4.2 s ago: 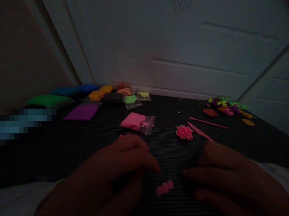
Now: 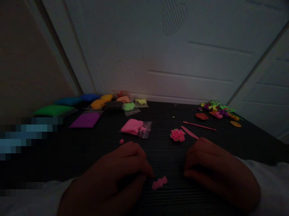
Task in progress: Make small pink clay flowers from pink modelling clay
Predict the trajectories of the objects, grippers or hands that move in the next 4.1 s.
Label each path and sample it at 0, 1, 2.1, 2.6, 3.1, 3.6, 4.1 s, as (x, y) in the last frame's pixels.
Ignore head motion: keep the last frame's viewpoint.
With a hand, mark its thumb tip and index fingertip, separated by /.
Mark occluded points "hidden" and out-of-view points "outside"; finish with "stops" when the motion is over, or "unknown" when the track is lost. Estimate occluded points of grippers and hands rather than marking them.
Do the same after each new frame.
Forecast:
right hand: (189, 174)/(187, 173) (198, 174)/(181, 166) (203, 175)/(186, 166) (206, 184)/(190, 177) (207, 189)/(186, 179) (209, 178)/(190, 171) (207, 180)/(188, 175)

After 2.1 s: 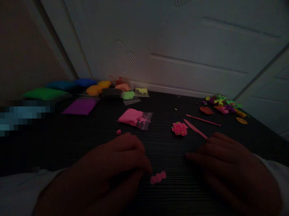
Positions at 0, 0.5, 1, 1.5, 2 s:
right hand: (204, 172)/(187, 161) (206, 181)/(190, 173) (207, 186)/(186, 175) (211, 176)/(191, 167) (209, 178)/(188, 172)

